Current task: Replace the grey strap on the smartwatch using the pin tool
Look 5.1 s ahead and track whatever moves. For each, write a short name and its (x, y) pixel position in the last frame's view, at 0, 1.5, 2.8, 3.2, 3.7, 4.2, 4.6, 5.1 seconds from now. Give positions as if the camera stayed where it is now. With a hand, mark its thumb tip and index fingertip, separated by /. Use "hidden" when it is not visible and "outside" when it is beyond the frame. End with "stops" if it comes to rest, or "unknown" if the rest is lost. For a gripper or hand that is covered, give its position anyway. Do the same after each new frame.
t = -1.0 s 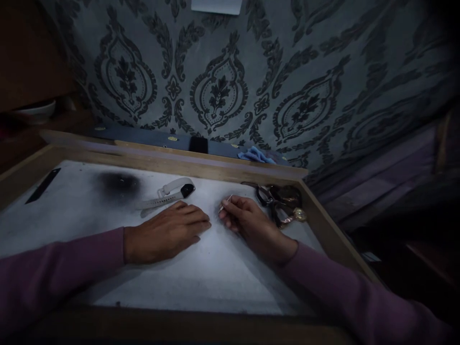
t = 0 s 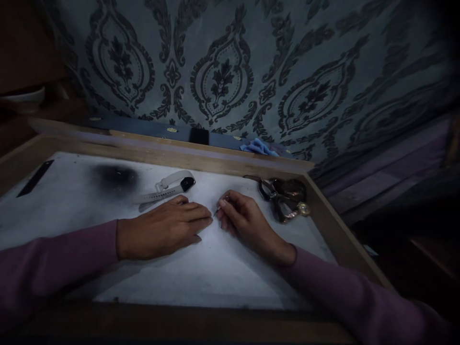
silver pin tool: (221, 204) (217, 208) (216, 212) (233, 200) (234, 199) (225, 203) (207, 195) (194, 190)
smartwatch with grey strap: (187, 183) (187, 183) (187, 183) (187, 183) (187, 183) (185, 182) (183, 183) (187, 193)
left hand: (200, 236)/(213, 228) (195, 239)/(207, 230) (191, 239)/(202, 233) (193, 235)/(197, 232) (192, 205)/(188, 213) (180, 189)/(171, 182) (181, 182)/(171, 184) (182, 194)/(174, 203)
right hand: (215, 199)/(219, 210) (216, 203)/(221, 217) (218, 212)/(220, 222) (227, 193)/(233, 205) (231, 191)/(236, 204) (219, 194)/(227, 203) (205, 192)/(207, 195) (177, 197)/(190, 183)

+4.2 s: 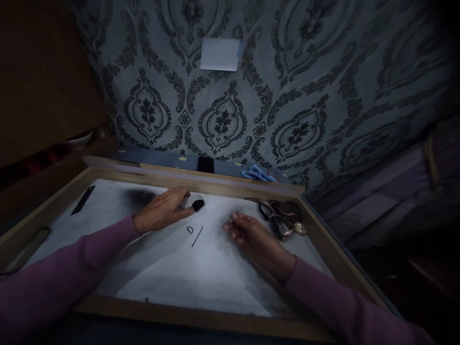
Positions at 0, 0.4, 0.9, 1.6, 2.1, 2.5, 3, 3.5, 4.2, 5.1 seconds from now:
silver pin tool: (231, 221) (216, 214) (207, 210) (213, 214) (212, 214) (210, 212) (213, 214) (219, 217) (227, 213) (222, 214)
smartwatch with grey strap: (198, 204) (197, 204) (201, 213) (202, 229) (204, 233) (203, 227) (205, 231) (210, 234) (209, 241) (210, 241)
left hand: (196, 209)/(188, 204) (197, 204)/(188, 206) (201, 213)/(194, 219) (198, 252)/(212, 220) (201, 265)/(213, 219) (203, 263)/(207, 224) (206, 264)/(207, 229) (208, 266)/(210, 230) (213, 273)/(215, 225) (213, 273)/(215, 226)
right hand: (226, 214)/(232, 222) (214, 212)/(216, 215) (194, 216)/(203, 205) (197, 215)/(207, 221) (197, 215)/(211, 221) (194, 209)/(201, 219) (205, 209)/(202, 212) (206, 216)/(215, 220) (214, 218)/(217, 219) (209, 219)/(209, 214)

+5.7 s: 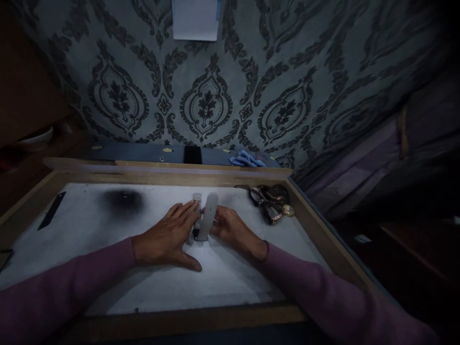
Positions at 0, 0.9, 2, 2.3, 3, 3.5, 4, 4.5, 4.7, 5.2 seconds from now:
silver pin tool: (215, 221) (213, 280) (209, 192) (208, 192) (209, 188) (208, 188) (218, 210) (224, 215) (223, 216) (222, 209)
smartwatch with grey strap: (199, 233) (198, 240) (197, 242) (197, 243) (196, 238) (197, 237) (196, 237) (197, 239) (197, 238) (198, 229)
left hand: (203, 274)/(208, 214) (204, 258)/(202, 215) (203, 264)/(200, 229) (205, 264)/(201, 228) (205, 267)/(206, 215) (204, 266)/(202, 225) (202, 265)/(204, 223) (203, 263)/(205, 222) (203, 264)/(203, 222) (203, 252)/(204, 211)
right hand: (200, 226)/(197, 216) (219, 277)/(191, 268) (197, 197)/(200, 199) (197, 197)/(200, 199) (198, 194)/(201, 196) (196, 194)/(200, 195) (214, 205)/(214, 208) (220, 208)/(219, 209) (220, 205)/(217, 207) (220, 199)/(219, 202)

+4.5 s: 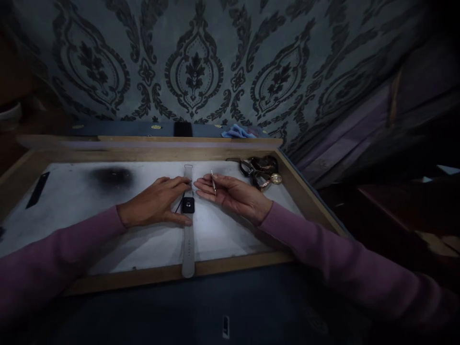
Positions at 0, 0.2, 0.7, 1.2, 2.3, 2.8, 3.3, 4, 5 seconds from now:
silver pin tool: (213, 182) (213, 184) (212, 177) (212, 174) (207, 181) (206, 181) (204, 184) (205, 183) (212, 177)
smartwatch with grey strap: (188, 205) (188, 205) (189, 198) stops
left hand: (194, 224)/(195, 191) (194, 225)/(194, 192) (195, 216)/(195, 181) (195, 212)/(195, 177) (194, 215)/(195, 178) (194, 214)/(195, 177) (194, 215)/(193, 178) (194, 214)/(194, 177) (193, 213)/(197, 184)
right hand: (210, 177)/(208, 176) (210, 174)/(206, 175) (210, 168)/(209, 171) (208, 167)/(209, 175) (207, 176)/(208, 184) (206, 177)/(209, 186) (204, 179)/(207, 189) (204, 178)/(210, 189) (209, 165)/(213, 174)

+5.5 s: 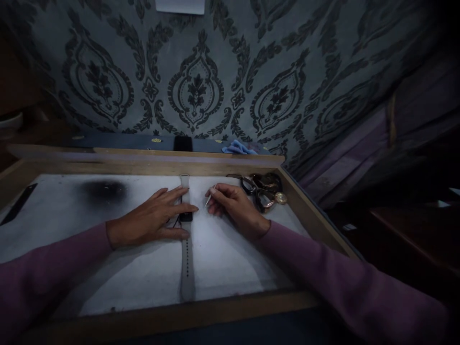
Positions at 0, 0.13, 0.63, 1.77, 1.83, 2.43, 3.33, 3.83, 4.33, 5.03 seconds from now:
silver pin tool: (208, 199) (208, 201) (212, 205) (206, 209) stops
right hand: (206, 188)/(209, 199) (205, 191)/(210, 201) (214, 206)/(215, 208) (215, 208)/(213, 213) stops

